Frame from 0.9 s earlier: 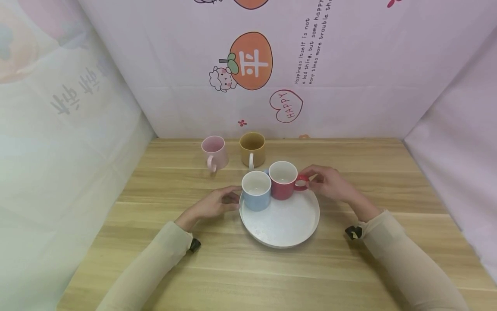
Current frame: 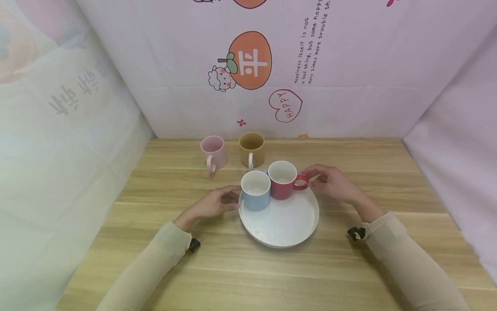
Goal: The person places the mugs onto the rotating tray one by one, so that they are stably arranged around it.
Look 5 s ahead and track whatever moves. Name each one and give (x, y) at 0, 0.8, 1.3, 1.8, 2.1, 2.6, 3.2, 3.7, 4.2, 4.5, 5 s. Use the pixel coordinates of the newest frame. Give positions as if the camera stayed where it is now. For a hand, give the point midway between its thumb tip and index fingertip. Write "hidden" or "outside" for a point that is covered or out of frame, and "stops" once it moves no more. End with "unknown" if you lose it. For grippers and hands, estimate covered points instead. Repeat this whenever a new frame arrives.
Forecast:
left hand: (246, 197) (235, 186) (224, 177) (217, 172) (213, 171) (209, 169) (211, 164) stops
right hand: (311, 180) (315, 182) (316, 184) (315, 187) (316, 188) (316, 191) stops

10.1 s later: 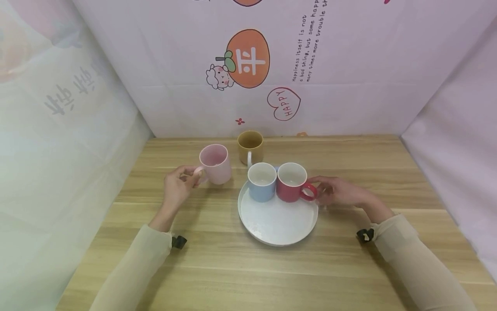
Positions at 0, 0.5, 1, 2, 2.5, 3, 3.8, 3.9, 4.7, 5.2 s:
pink mug: (216, 164) (218, 167) (222, 171) (235, 182) (245, 190) (255, 197) (273, 204) (275, 204) (288, 208) (294, 209)
left hand: (205, 172) (206, 175) (209, 180) (219, 190) (228, 197) (238, 202) (255, 208) (258, 209) (273, 211) (279, 212)

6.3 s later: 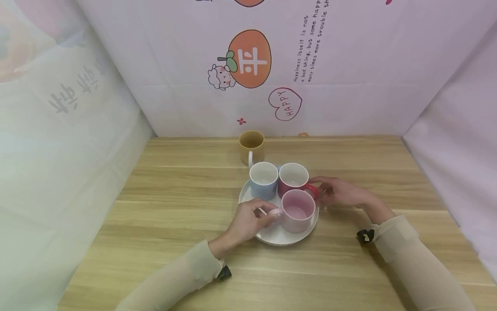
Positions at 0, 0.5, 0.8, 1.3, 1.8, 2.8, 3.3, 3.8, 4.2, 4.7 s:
left hand: (283, 214) (280, 213) (279, 214) (285, 223) (284, 224) (295, 227) (283, 211) (273, 200) (266, 193) (256, 184)

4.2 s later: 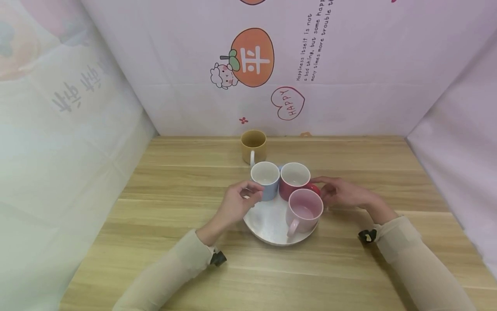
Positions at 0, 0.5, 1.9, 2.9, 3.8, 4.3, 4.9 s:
left hand: (268, 193) (258, 184) (246, 168) (254, 162) (256, 161) (252, 159) (249, 158)

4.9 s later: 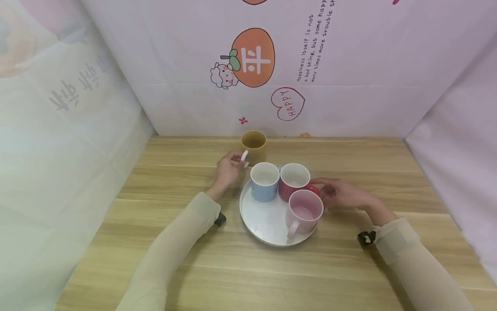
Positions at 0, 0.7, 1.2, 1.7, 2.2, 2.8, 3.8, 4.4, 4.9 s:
mustard yellow mug: (253, 147) (253, 150) (254, 150) (253, 150) (253, 150) (251, 151) (246, 153) (242, 157) (238, 159)
left hand: (249, 159) (244, 158) (246, 157) (247, 158) (246, 158) (244, 158) (237, 160) (233, 164) (228, 167)

